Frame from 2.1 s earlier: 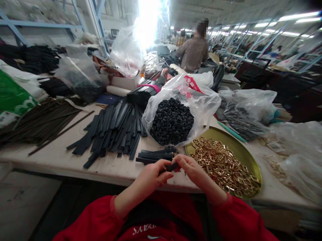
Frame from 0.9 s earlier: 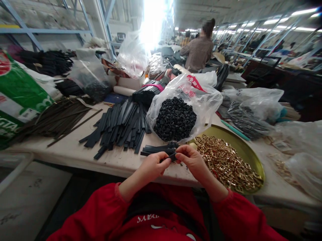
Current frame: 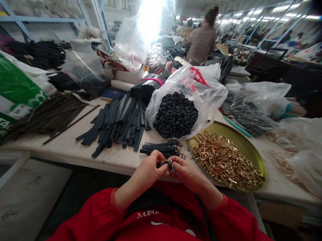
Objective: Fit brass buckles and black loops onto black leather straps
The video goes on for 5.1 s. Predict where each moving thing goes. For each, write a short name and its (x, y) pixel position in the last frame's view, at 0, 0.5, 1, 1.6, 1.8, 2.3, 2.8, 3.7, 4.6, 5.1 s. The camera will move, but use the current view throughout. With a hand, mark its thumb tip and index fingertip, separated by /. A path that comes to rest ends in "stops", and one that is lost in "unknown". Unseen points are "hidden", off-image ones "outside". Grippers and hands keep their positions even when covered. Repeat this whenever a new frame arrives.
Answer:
black leather strap: (166, 164) (168, 166) (170, 176) (172, 188) (171, 187) (170, 182) (155, 163) (147, 158) stops
black leather strap: hidden hidden hidden hidden hidden hidden hidden (150, 150) (153, 162) (162, 156)
small black loop: (171, 165) (170, 167) (170, 176) (171, 185) (172, 188) (171, 181) hidden hidden hidden hidden
small black loop: hidden hidden hidden hidden hidden hidden hidden hidden (173, 130) (177, 138)
brass buckle: (170, 161) (176, 159) hidden hidden hidden hidden (176, 160) hidden hidden hidden
left hand: (168, 164)/(164, 162) (172, 168)/(171, 166) (173, 178)/(171, 177) (174, 191)/(175, 188) (173, 192)/(175, 184) (170, 186)/(170, 192) (151, 143)/(150, 144) (144, 168)/(138, 170) (159, 150)/(161, 151) (165, 156)/(168, 156)
right hand: (171, 164)/(169, 164) (172, 162)/(176, 165) (171, 172)/(173, 171) (175, 187)/(175, 190) (175, 185)/(174, 187) (173, 178)/(171, 177) (169, 161)/(172, 154) (172, 151)/(169, 147) (173, 130)/(174, 131) (178, 141)/(181, 141)

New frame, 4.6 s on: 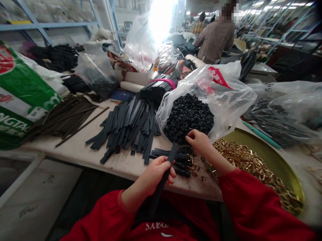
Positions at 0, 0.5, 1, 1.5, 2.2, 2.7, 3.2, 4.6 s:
black leather strap: (165, 175) (176, 170) (182, 175) (179, 170) (184, 186) (184, 169) (196, 169) (183, 176)
small black loop: (187, 137) (194, 150) (195, 162) (188, 163) (186, 183) hidden hidden hidden
brass buckle: hidden hidden hidden hidden hidden (218, 160) (223, 163) (193, 188)
left hand: (172, 163)/(174, 163) (180, 171)/(183, 170) (182, 182)/(184, 181) (174, 176)/(177, 180) (184, 192)/(186, 186) (184, 174)/(186, 179) (196, 174)/(194, 180) (187, 183)/(184, 187)
right hand: (186, 137)/(187, 138) (195, 154)/(198, 153) (198, 163)/(199, 161) (193, 164)/(190, 158) (188, 187)/(185, 180) (216, 162)/(219, 166) (223, 163)/(223, 171) (193, 192)/(191, 179)

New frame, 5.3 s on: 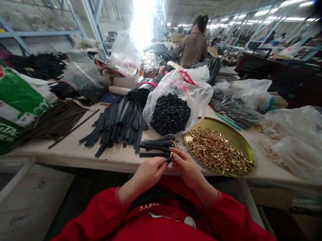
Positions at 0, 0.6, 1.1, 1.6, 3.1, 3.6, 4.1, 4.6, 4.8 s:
black leather strap: (168, 161) (168, 158) (167, 160) (167, 155) (165, 157) (163, 158) (163, 160) (169, 166) (170, 169)
small black loop: hidden hidden hidden hidden (166, 157) (166, 159) (167, 162) (169, 166) (170, 169)
brass buckle: (172, 156) (164, 160) (163, 159) (172, 151) hidden hidden (168, 158) (177, 162) (179, 166)
left hand: (166, 165)/(167, 170) (167, 164)/(166, 165) (167, 163)/(163, 167) (167, 159)/(165, 157) (165, 160)/(166, 164) (164, 162)/(165, 155) (165, 162)/(162, 161) (170, 170)/(172, 166) (172, 173)/(174, 169)
right hand: (174, 156)/(171, 151) (167, 160)/(168, 160) (168, 161)/(168, 163) (173, 149)/(169, 157) (165, 159)/(164, 159) (170, 157)/(169, 159) (168, 161)/(170, 163) (172, 164)/(171, 163) (173, 165)/(172, 166)

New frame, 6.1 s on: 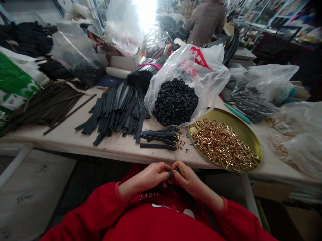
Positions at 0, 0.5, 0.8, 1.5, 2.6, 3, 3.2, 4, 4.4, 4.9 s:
black leather strap: (171, 175) (171, 170) (171, 163) (155, 130) (156, 135) stops
black leather strap: hidden hidden hidden hidden (153, 132) (159, 142) (161, 147) (170, 142) stops
small black loop: hidden hidden hidden hidden (171, 123) (171, 131) (169, 138) (171, 141) hidden hidden
brass buckle: hidden (183, 172) (183, 165) hidden hidden hidden hidden hidden hidden hidden
brass buckle: hidden hidden hidden hidden hidden hidden hidden hidden (193, 133) (178, 151)
left hand: (169, 175)/(172, 177) (170, 171)/(169, 181) (171, 165)/(169, 172) (141, 123)/(142, 126) (149, 137)/(150, 144) (155, 149)/(159, 155) (157, 155)/(160, 161) (168, 141)/(168, 145) (171, 144)/(169, 153) (175, 147)/(173, 150)
right hand: (172, 171)/(172, 173) (175, 169)/(170, 165) (175, 163)/(171, 157) (168, 135)/(170, 130) (171, 123)/(177, 125) (174, 132)/(174, 132) (170, 138)/(169, 137) (174, 143)/(172, 143) (195, 136)/(195, 137) (177, 145)/(176, 145)

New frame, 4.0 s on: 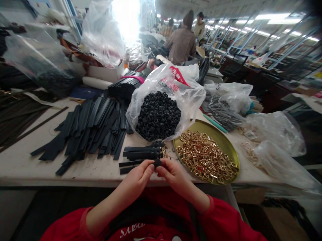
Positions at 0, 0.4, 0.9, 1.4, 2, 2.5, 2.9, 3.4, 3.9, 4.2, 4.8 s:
black leather strap: (155, 165) (157, 167) (154, 166) (152, 168) (156, 173) (157, 175) (159, 184) (151, 160) (148, 155) (149, 154) (152, 166)
small black loop: hidden hidden hidden hidden hidden hidden hidden (162, 136) (160, 134) (156, 148) (157, 162)
brass buckle: hidden (179, 149) (164, 177) (161, 170) (160, 166) (153, 180) (152, 183) (160, 157) (160, 153) hidden hidden
left hand: (153, 165)/(154, 168) (156, 168)/(155, 179) (161, 171)/(160, 174) (156, 171)/(154, 172) (155, 177)/(155, 183) (154, 181)/(153, 186) (156, 188)/(152, 197) (149, 163)/(149, 166) (144, 153)/(144, 156) (147, 152)/(148, 155) (151, 171)/(153, 171)
right hand: (160, 165)/(158, 164) (181, 151)/(182, 152) (162, 171)/(162, 169) (161, 172)/(160, 172) (162, 169)/(162, 166) (158, 176)/(156, 179) (157, 187)/(159, 187) (162, 137)/(161, 138) (161, 135)/(161, 135) (156, 148)/(159, 149) (158, 163)/(159, 161)

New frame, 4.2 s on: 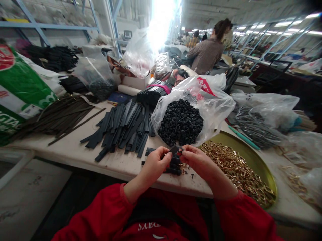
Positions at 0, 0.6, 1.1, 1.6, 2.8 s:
black leather strap: (173, 155) (175, 167) (174, 174) (174, 174) (177, 194)
small black loop: (180, 151) (181, 165) (176, 173) (177, 175) (178, 194)
left hand: (172, 154)/(171, 157) (174, 172)/(175, 173) (176, 178)/(176, 180) (173, 175)/(168, 171) (180, 201)/(180, 194)
right hand: (181, 152)/(183, 153) (183, 165)/(182, 164) (179, 171)/(175, 170) (186, 170)/(181, 174) (180, 191)/(183, 189)

